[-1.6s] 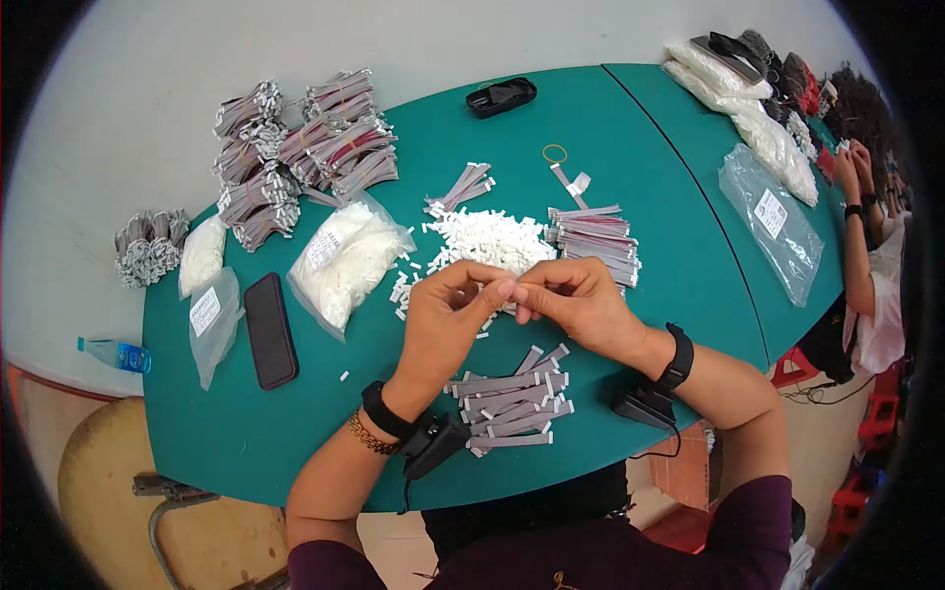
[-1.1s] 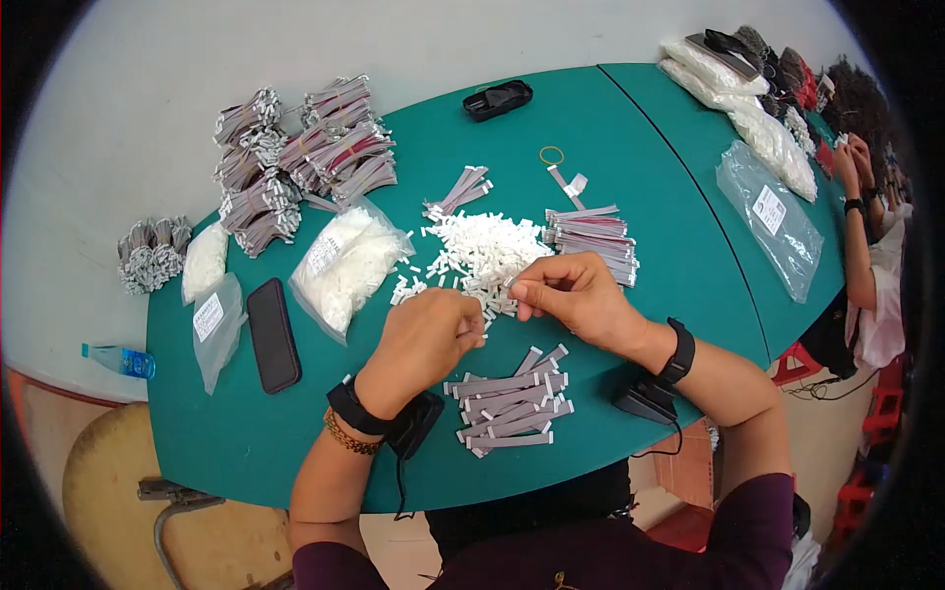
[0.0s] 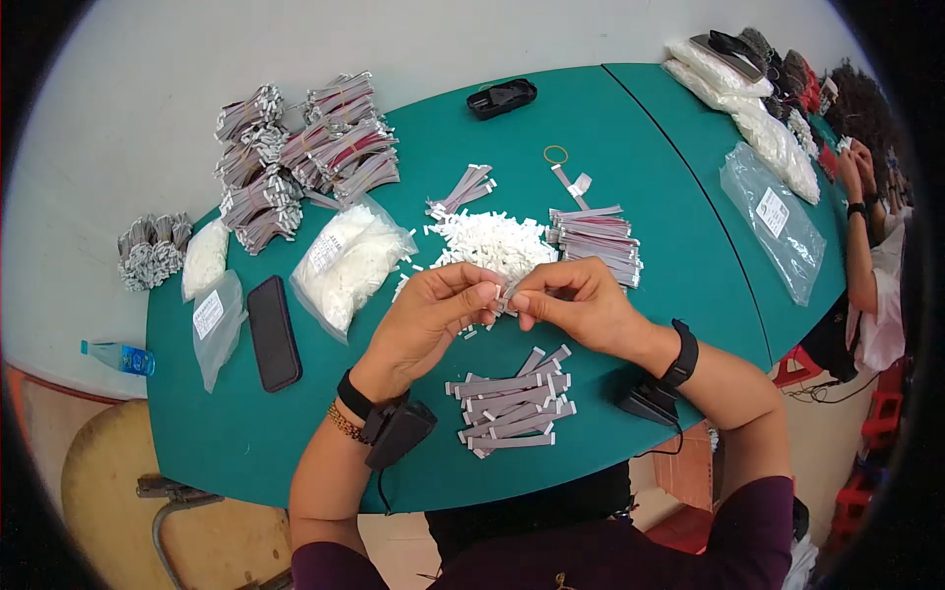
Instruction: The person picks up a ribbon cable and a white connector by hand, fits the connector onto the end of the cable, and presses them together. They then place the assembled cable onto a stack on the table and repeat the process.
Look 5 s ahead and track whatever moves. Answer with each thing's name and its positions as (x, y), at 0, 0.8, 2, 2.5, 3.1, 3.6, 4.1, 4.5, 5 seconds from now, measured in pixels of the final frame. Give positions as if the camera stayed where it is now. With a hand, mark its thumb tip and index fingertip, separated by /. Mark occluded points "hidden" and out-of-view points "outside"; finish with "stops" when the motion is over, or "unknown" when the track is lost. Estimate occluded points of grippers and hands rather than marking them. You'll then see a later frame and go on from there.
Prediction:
small white connector: (498, 292) (501, 297) (506, 301) (506, 302) (510, 302) (514, 300) (512, 302) (511, 306) (512, 310)
left hand: (489, 286)/(502, 283) (493, 293)/(506, 288) (494, 294)/(507, 289) (498, 297)/(507, 290) (503, 297)/(511, 290) (508, 297)/(514, 289) (502, 298)/(513, 291) (502, 301)/(514, 297) (503, 306)/(515, 301)
right hand: (522, 302)/(513, 309) (519, 311)/(514, 316) (518, 306)/(516, 318) (518, 308)/(521, 324) (518, 310)/(526, 325) (518, 307)/(532, 323) (519, 309)/(528, 325) (518, 316)/(528, 329) (519, 318)/(531, 333)

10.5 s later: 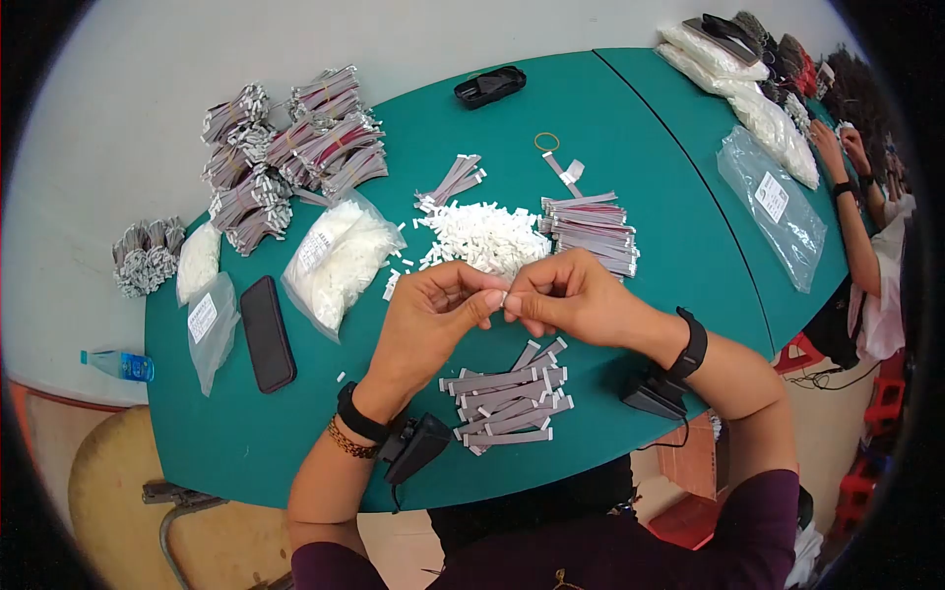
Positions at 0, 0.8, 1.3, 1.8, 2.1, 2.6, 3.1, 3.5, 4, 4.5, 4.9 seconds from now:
grey ribbon cable: (506, 298) (510, 297) (509, 301) (508, 297) (507, 292) (501, 278) (504, 284) stops
small white connector: (503, 299) (506, 299) (505, 302) (503, 298) (498, 291) (492, 279) (498, 284) (499, 286) (501, 289) hidden hidden
left hand: (500, 296)/(504, 290) (500, 298)/(503, 288) (499, 301)/(502, 291) (498, 299)/(502, 288) (494, 293)/(500, 278) (486, 276)/(494, 263) (489, 282)/(503, 270) stops
right hand: (512, 304)/(516, 324) (514, 310)/(518, 323) (512, 312)/(518, 327) (511, 310)/(519, 323) (513, 303)/(515, 314) (523, 296)/(523, 275) (525, 295)/(526, 281) (528, 301)/(528, 284) stops

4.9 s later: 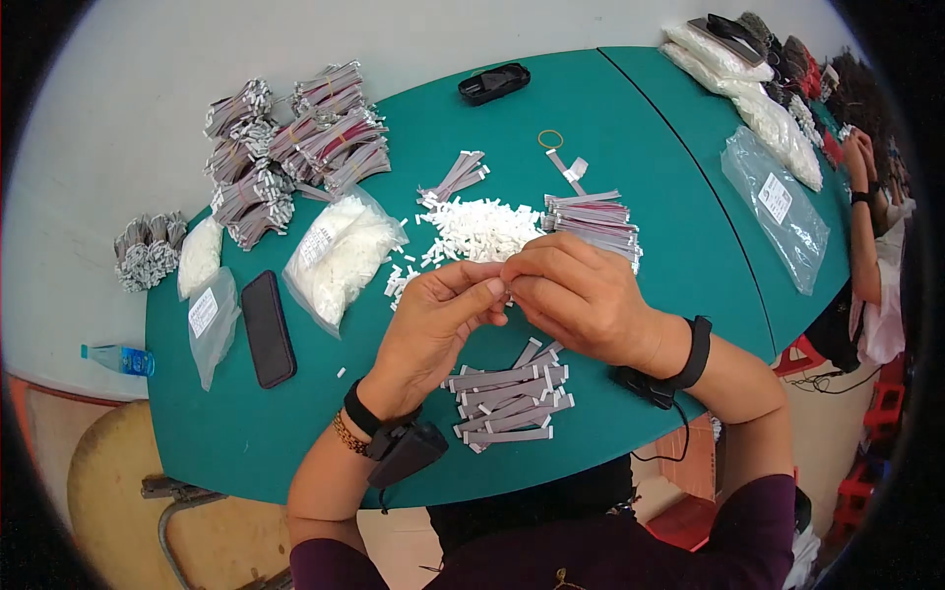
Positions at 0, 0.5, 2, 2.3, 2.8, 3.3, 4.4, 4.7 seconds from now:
grey ribbon cable: (506, 288) (567, 242) (529, 267) (526, 281) (525, 304) (531, 290) (529, 299) (529, 298)
small white connector: hidden hidden (566, 300) (555, 316) (549, 345) hidden (552, 333) (553, 333)
left hand: (494, 283)/(509, 273) (494, 287)/(503, 274) (466, 260)/(479, 255) (490, 267)/(495, 265) (497, 279)/(498, 274) (501, 282)/(503, 274) (495, 275)/(491, 274) (493, 277)/(492, 276)
right hand: (532, 301)/(527, 285) (539, 260)/(540, 257) (527, 261)/(524, 260) (522, 273)/(520, 273) (518, 277)/(508, 299) stops

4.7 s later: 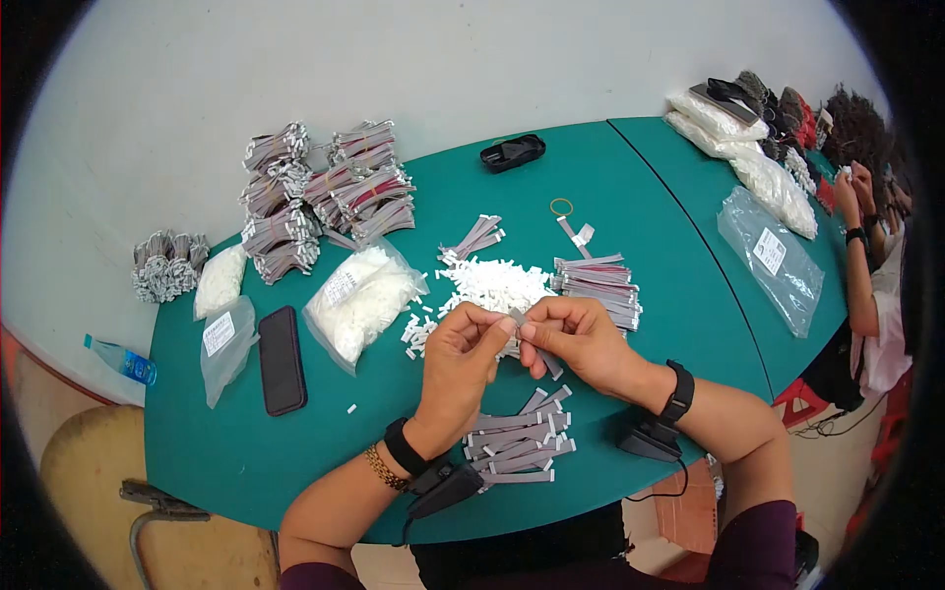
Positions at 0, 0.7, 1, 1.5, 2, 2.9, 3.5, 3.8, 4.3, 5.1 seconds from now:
grey ribbon cable: (537, 344) (538, 344) (540, 344) (535, 345) (535, 350) (523, 322) (533, 310) (530, 309) (537, 308) (527, 315)
small white connector: hidden hidden hidden hidden hidden hidden hidden (530, 371) (532, 372) (509, 317)
left hand: (506, 323)/(505, 323) (504, 318)/(507, 319) (510, 322)/(515, 318) (510, 321)/(510, 325) (511, 327)/(513, 325) (508, 323)/(510, 324) (480, 326)/(486, 295) (493, 341)/(502, 296) (525, 374)/(532, 363) (496, 315)/(509, 309)
right hand: (526, 328)/(521, 340) (525, 330)/(523, 341) (528, 329)/(523, 340) (527, 331)/(518, 342) (525, 333)/(519, 346) (523, 330)/(520, 334) (531, 319)/(533, 324) (536, 315)/(537, 319) (537, 314)/(540, 318) (532, 323)/(536, 324)

